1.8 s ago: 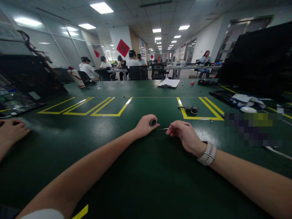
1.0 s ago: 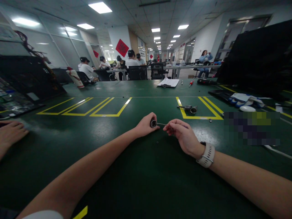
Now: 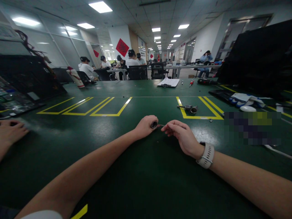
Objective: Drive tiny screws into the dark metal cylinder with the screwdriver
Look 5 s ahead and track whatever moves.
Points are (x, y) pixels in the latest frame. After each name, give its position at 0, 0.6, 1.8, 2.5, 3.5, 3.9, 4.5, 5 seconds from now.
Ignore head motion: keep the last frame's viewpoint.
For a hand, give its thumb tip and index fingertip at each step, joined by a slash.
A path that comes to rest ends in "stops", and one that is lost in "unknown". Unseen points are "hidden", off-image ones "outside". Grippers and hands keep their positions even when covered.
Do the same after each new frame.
right hand: (168, 124)/(166, 128) (168, 124)/(165, 127) (172, 125)/(171, 130) (169, 126)/(167, 130) (166, 128)/(164, 132) (168, 125)/(166, 130) (165, 129)/(164, 134) (167, 127)/(164, 131)

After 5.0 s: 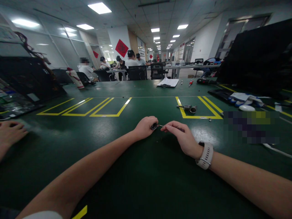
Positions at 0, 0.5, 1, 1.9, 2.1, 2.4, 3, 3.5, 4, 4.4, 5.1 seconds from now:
purple-handled screwdriver: (171, 128) (169, 127) (171, 130) (169, 128) (167, 127) (168, 127) (176, 129) stops
left hand: (157, 126)/(156, 127) (156, 126)/(156, 128) (156, 126)/(156, 127) (156, 126)/(156, 127) (157, 127)/(156, 128) (156, 126)/(156, 127) (153, 126)/(155, 128) (155, 126)/(157, 127) (162, 133)/(158, 131) stops
right hand: (166, 126)/(163, 131) (169, 123)/(166, 127) (165, 128)/(162, 132) (168, 125)/(165, 129) (169, 123)/(166, 127) (169, 124)/(167, 127) (172, 120)/(175, 131) (170, 121)/(173, 132) stops

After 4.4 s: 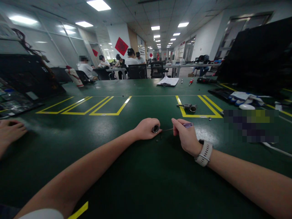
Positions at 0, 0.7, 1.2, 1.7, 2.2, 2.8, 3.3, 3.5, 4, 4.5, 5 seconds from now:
dark metal cylinder: (156, 129) (155, 127) (147, 115) (138, 121) (155, 139) (160, 148) (162, 153) (162, 156) (163, 160) (162, 161) (160, 151)
purple-handled screwdriver: (178, 127) (178, 128) (161, 137) (182, 180) (191, 148) (198, 166) (200, 196) (196, 197) (192, 206) (191, 208) (196, 148)
left hand: (161, 132)/(158, 130) (162, 130)/(157, 128) (155, 116)/(148, 115) (152, 121)/(146, 123) (156, 144)/(159, 132) (162, 155)/(163, 141) (165, 160)/(168, 147) (167, 162)/(169, 150) (167, 163)/(170, 155) (166, 162)/(170, 158) (165, 159)/(163, 145)
right hand: (172, 119)/(174, 131) (171, 120)/(173, 132) (158, 141)/(153, 138) (178, 185)/(169, 184) (183, 139)/(185, 154) (180, 160)/(184, 172) (185, 188)/(180, 188) (180, 187)/(178, 187) (174, 190)/(175, 192) (173, 192)/(175, 194) (184, 144)/(189, 155)

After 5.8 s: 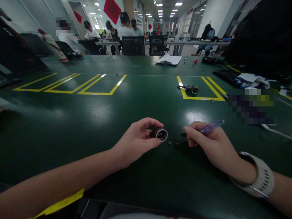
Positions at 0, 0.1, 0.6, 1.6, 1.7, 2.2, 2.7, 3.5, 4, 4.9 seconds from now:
dark metal cylinder: (161, 134) (161, 135) (162, 133) (162, 141) (161, 138) (160, 125) (159, 124) (168, 137) (168, 141) (168, 142)
purple-handled screwdriver: (201, 132) (200, 131) (216, 159) (205, 174) (214, 159) (198, 132) (199, 150) (207, 169) (205, 176) (206, 179)
tiny screw: (176, 145) (176, 145) (168, 137) hidden hidden hidden hidden hidden hidden hidden
left hand: (165, 142)/(164, 128) (166, 143)/(165, 128) (167, 141)/(168, 126) (166, 140)/(173, 133) (166, 141)/(170, 129) (165, 136)/(162, 119) (164, 131)/(161, 119) (169, 142)/(170, 132) (169, 143)/(172, 134) (168, 143)/(174, 133)
right hand: (184, 128)/(189, 141) (182, 127)/(186, 141) (192, 149)/(187, 153) (181, 159)/(176, 163) (186, 146)/(181, 151) (180, 130)/(180, 138) (180, 143)/(180, 151) (180, 153)/(176, 154) (178, 157)/(177, 162) (179, 160)/(177, 165)

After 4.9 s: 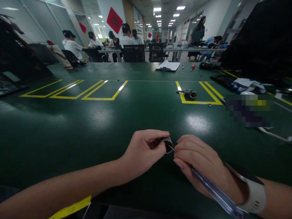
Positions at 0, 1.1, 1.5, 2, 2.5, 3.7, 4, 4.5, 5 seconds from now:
dark metal cylinder: (167, 145) (168, 144) (167, 144) (166, 145) (160, 138) (145, 103) (146, 105) (146, 106) (147, 107)
purple-handled screwdriver: (201, 178) (200, 179) (200, 180) (198, 181) (204, 178) (165, 103) (167, 107) (163, 108) (165, 111)
left hand: (167, 145)/(172, 136) (169, 146)/(173, 135) (167, 145)/(175, 139) (165, 144)/(174, 137) (162, 138)/(168, 131) (152, 105)/(148, 105) (152, 107)/(148, 107) (151, 107)/(148, 109) (152, 107)/(148, 110)
right hand: (177, 160)/(175, 165) (178, 161)/(175, 166) (176, 160)/(175, 167) (177, 163)/(174, 168) (181, 164)/(178, 169) (162, 103)/(162, 104) (161, 106)/(159, 107) (162, 106)/(159, 107) (161, 108)/(159, 110)

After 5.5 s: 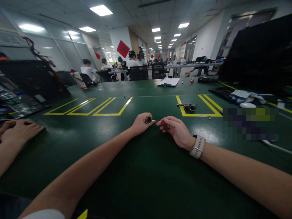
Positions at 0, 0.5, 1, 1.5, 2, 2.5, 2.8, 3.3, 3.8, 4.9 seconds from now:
dark metal cylinder: (148, 120) (149, 121) (150, 122) (151, 122) (151, 119) (152, 122) (153, 123) (152, 124) (152, 125) (149, 120)
right hand: (164, 120)/(161, 122) (164, 120)/(163, 122) (167, 120)/(166, 123) (169, 119)/(168, 124) (170, 118)/(169, 123) (163, 122)/(162, 125) (162, 125)/(160, 128) (163, 123)/(161, 127) (166, 120)/(164, 123) (166, 121)/(164, 124)

